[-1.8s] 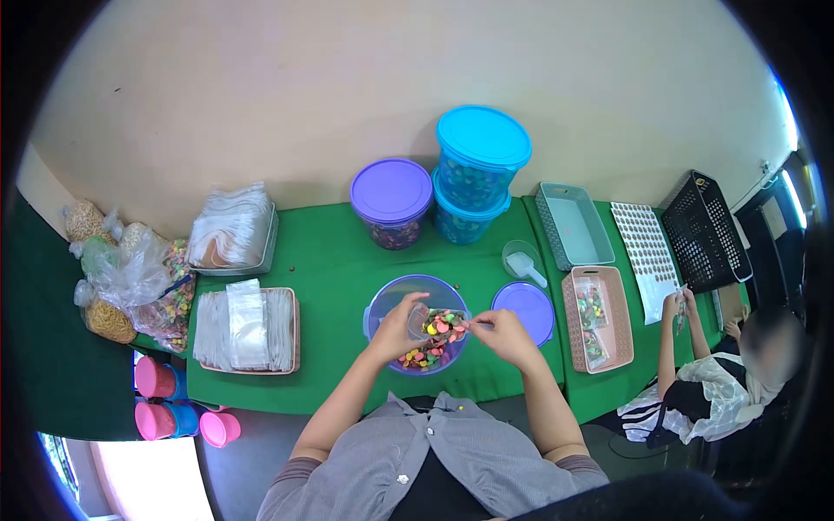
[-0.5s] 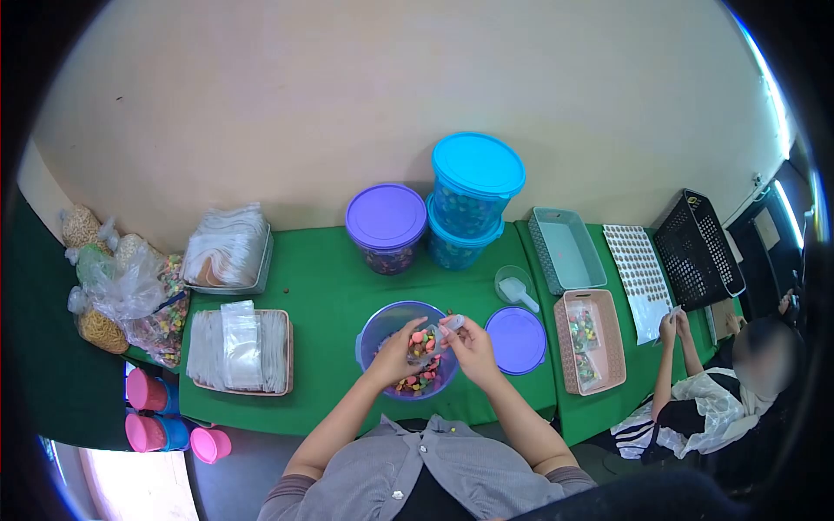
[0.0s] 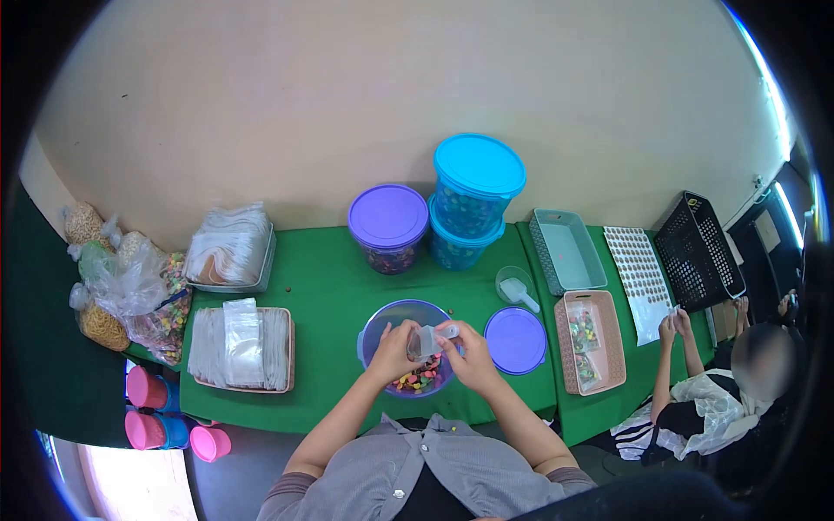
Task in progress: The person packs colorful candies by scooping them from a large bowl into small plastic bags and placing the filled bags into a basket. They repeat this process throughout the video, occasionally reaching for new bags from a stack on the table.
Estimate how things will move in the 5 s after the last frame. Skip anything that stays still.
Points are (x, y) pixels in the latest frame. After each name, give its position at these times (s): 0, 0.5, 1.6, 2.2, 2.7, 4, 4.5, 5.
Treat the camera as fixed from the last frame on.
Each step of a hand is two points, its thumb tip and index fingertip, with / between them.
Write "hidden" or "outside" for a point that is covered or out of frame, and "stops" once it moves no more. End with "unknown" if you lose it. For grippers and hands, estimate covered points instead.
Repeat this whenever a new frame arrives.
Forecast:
clear plastic scoop: (430, 339) (423, 338) (404, 354) (467, 313) (461, 322) (429, 330) (465, 338) (459, 325)
small clear zip bag: (417, 346) (392, 327) (347, 335) (400, 350) (391, 342) (345, 339) (416, 358) (389, 341)
left hand: (423, 363)/(417, 328) (406, 324)/(371, 294) (349, 329)/(322, 301) (418, 359)/(399, 323) (411, 351)/(390, 317) (362, 338)/(336, 310) (434, 371)/(422, 334) (368, 326)/(369, 314)
right hand: (443, 339)/(442, 330) (434, 344)/(429, 336) (417, 338)/(411, 337) (508, 299)/(496, 292) (484, 327)/(487, 312) (454, 309)/(447, 309) (492, 337)/(491, 319) (476, 320)/(479, 310)

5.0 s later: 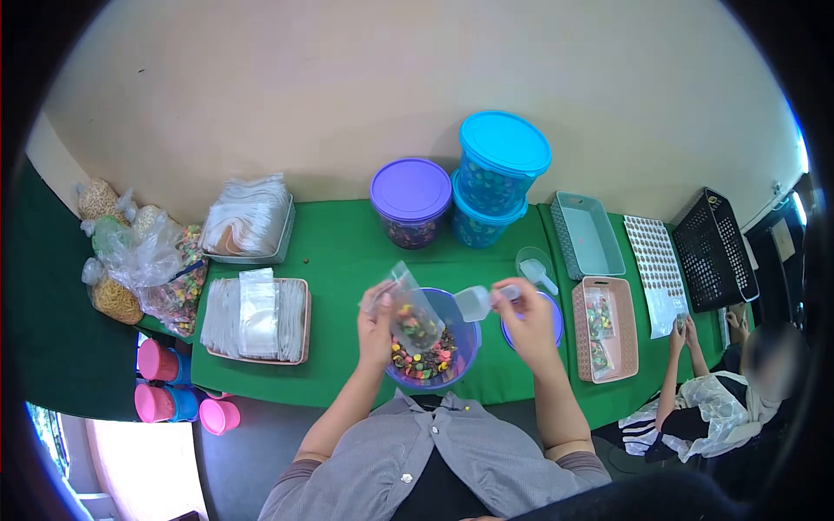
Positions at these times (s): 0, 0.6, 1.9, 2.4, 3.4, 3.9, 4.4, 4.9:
clear plastic scoop: (480, 301) (430, 356) hidden (423, 339) stops
small clear zip bag: (409, 313) (404, 323) (442, 344) (475, 374) (599, 324) hidden hidden hidden
small clear zip bag: hidden hidden hidden hidden hidden hidden (252, 313) (303, 355)
left hand: (389, 296)/(391, 285) (384, 305)/(386, 303) (448, 362)/(443, 327) (463, 351)/(477, 345) (455, 306)/(457, 295) (326, 315)/(324, 306) (269, 341)/(261, 324) (285, 349)/(246, 309)
right hand: (500, 295)/(503, 285) (434, 327)/(434, 319) (443, 359)/(444, 327) (486, 345)/(478, 341) (607, 324)/(625, 328) (480, 301)/(492, 277) (287, 332)/(289, 313) (303, 343)/(300, 341)

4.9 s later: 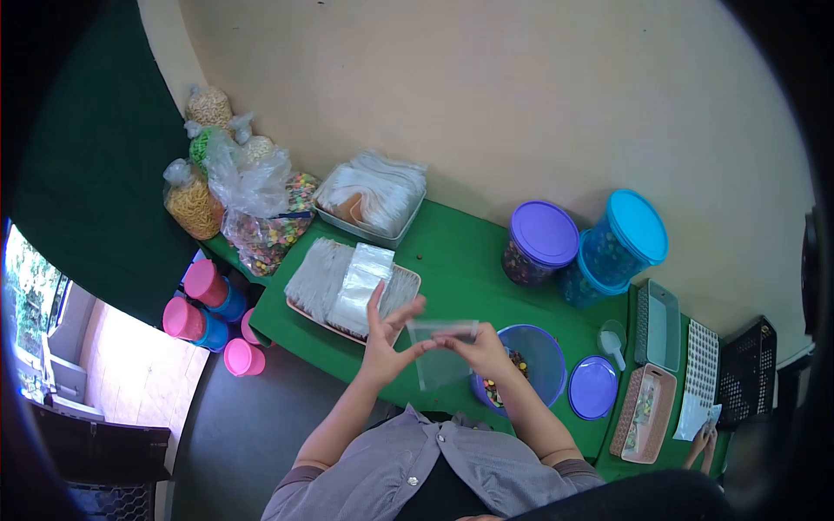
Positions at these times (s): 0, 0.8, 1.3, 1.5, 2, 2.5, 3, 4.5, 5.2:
translucent purple candy bowl: (519, 370) (519, 370) (519, 370) (519, 370) (519, 370) (519, 370) (519, 370) (536, 350) (512, 331)
clear plastic scoop: (509, 370) (509, 370) (509, 370) (509, 370) (509, 370) (507, 379) (511, 361) (539, 330) (542, 341)
small clear zip bag: (440, 353) (497, 369) (532, 389) (525, 382) (513, 387) (492, 347) (474, 362) (485, 369) (479, 336)
left hand: (431, 342)/(398, 288) (518, 397)/(545, 366) (542, 400)/(532, 365) (543, 391)/(528, 364) (535, 391)/(519, 371) (506, 343)/(498, 318) (497, 356)/(486, 334) (502, 360)/(500, 336) (501, 334)/(475, 302)
right hand: (441, 341)/(435, 337) (517, 394)/(521, 370) (529, 430)/(549, 354) (519, 406)/(528, 357) (523, 357)/(507, 369) (516, 366)/(510, 359) (531, 363)/(533, 361) (543, 339)/(535, 343) (553, 355)/(546, 363)

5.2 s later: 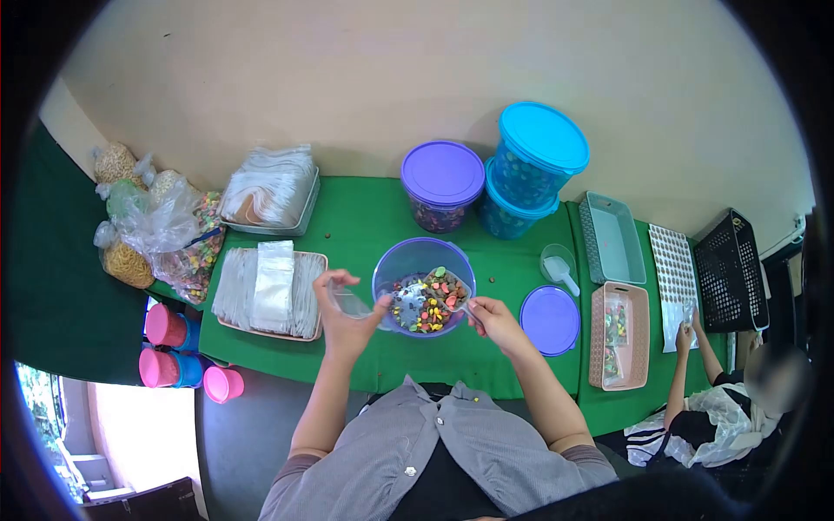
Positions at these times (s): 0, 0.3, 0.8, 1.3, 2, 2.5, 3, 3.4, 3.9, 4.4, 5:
translucent purple candy bowl: (424, 287) (424, 287) (424, 287) (424, 287) (424, 287) (424, 287) (424, 287) (424, 287) (424, 287) (424, 287) (454, 307)
clear plastic scoop: (451, 292) (465, 276) (461, 281) (458, 295) (439, 265) (449, 264) (448, 283) (447, 297) (446, 313) stops
small clear zip bag: (358, 307) (420, 275) (422, 284) (416, 290) (429, 270) (413, 269) (423, 291) (458, 309) (487, 353) (580, 336) (620, 331)
left hand: (384, 299)/(342, 273) (435, 290)/(419, 250) (438, 305)/(436, 263) (441, 315)/(450, 278) (448, 297)/(435, 251) (428, 275)/(399, 232) (390, 253)/(377, 222) (442, 286)/(438, 277) (468, 320)/(471, 312) (419, 281)/(411, 268) (411, 296)/(408, 291)
right hand: (469, 303)/(464, 314) (486, 288)/(480, 302) (479, 286)/(489, 304) (474, 291)/(478, 295) (440, 253)/(437, 243) (460, 260)/(457, 254) (449, 265)/(441, 264) (469, 287)/(465, 284) (484, 322)/(481, 321) (599, 316)/(584, 319) (628, 338)/(636, 335)

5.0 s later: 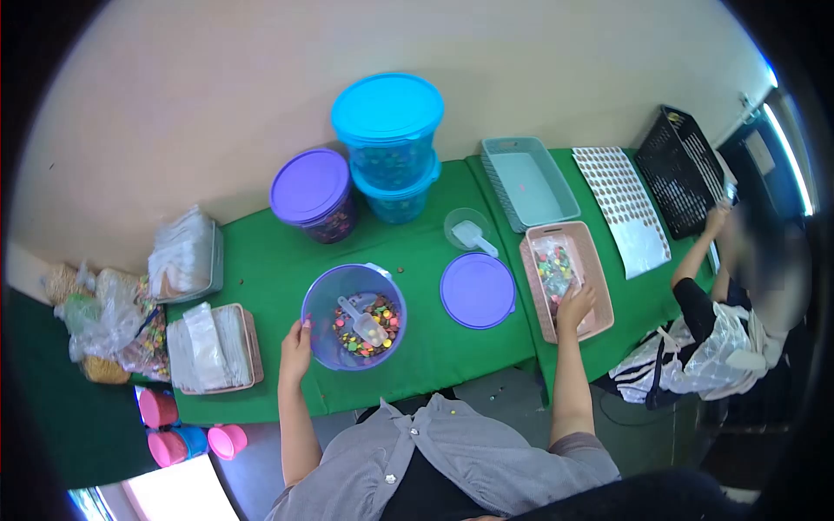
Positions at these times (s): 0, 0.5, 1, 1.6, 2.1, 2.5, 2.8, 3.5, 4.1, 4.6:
small clear zip bag: (559, 279) (465, 337) hidden hidden hidden hidden hidden hidden hidden hidden
small clear zip bag: hidden hidden (200, 349) (190, 368) (228, 362) (265, 356) (292, 338) (325, 374) (279, 374) (288, 372)
left hand: (306, 321)/(307, 316) (210, 359)/(203, 348) (207, 381)/(197, 370) (176, 370)/(155, 361) (241, 370)/(225, 360) (283, 368)/(269, 363) (315, 374)/(310, 366) (338, 387)/(325, 351) (263, 378)/(235, 358) (283, 400)/(248, 389)
right hand: (572, 283)/(582, 277) (258, 325)/(254, 296) (214, 351)/(226, 346) (204, 356)/(209, 355) (246, 365)/(253, 361) (295, 361)/(298, 359) (320, 374)/(316, 355) (329, 370)/(352, 387) (304, 371)/(295, 325) (313, 337)/(320, 345)

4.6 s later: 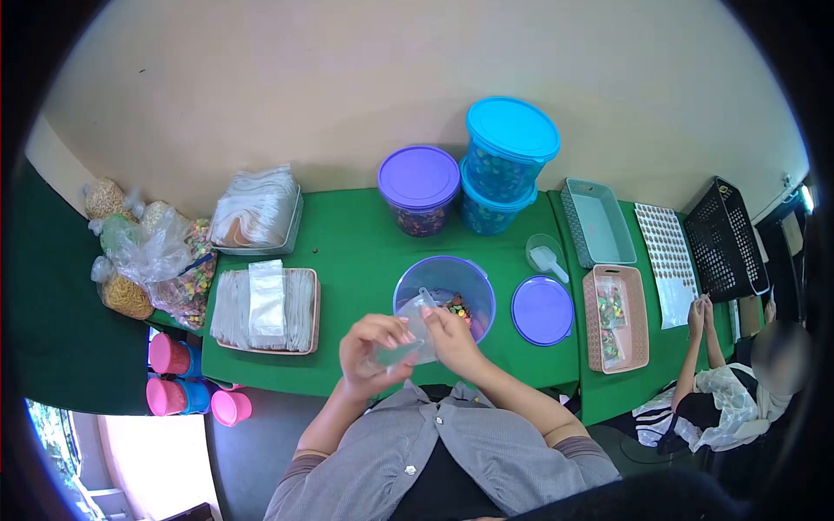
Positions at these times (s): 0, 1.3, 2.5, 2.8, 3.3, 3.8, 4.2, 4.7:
translucent purple candy bowl: (444, 303) (460, 334) (462, 317) (439, 303) (433, 291) stops
clear plastic scoop: (427, 300) (439, 332) (459, 294) (449, 294) (455, 294) (474, 281) (458, 295) (427, 274)
small clear zip bag: (405, 335) (411, 331) (402, 319) (376, 323) (358, 285) (428, 294) (422, 296) (421, 286)
left hand: (414, 357)/(384, 338) (424, 340)/(411, 307) (418, 317)/(400, 292) (392, 312)/(372, 289) (384, 283)/(354, 261) (446, 307)/(429, 254) (445, 316)/(450, 264) (436, 294)/(406, 249)
right hand: (427, 309)/(424, 321) (454, 336)/(452, 329) (464, 308)/(455, 309) (466, 311)/(457, 315) (478, 301)/(475, 318) (498, 284)/(494, 297) (475, 294)/(482, 291) (445, 251)/(440, 250)

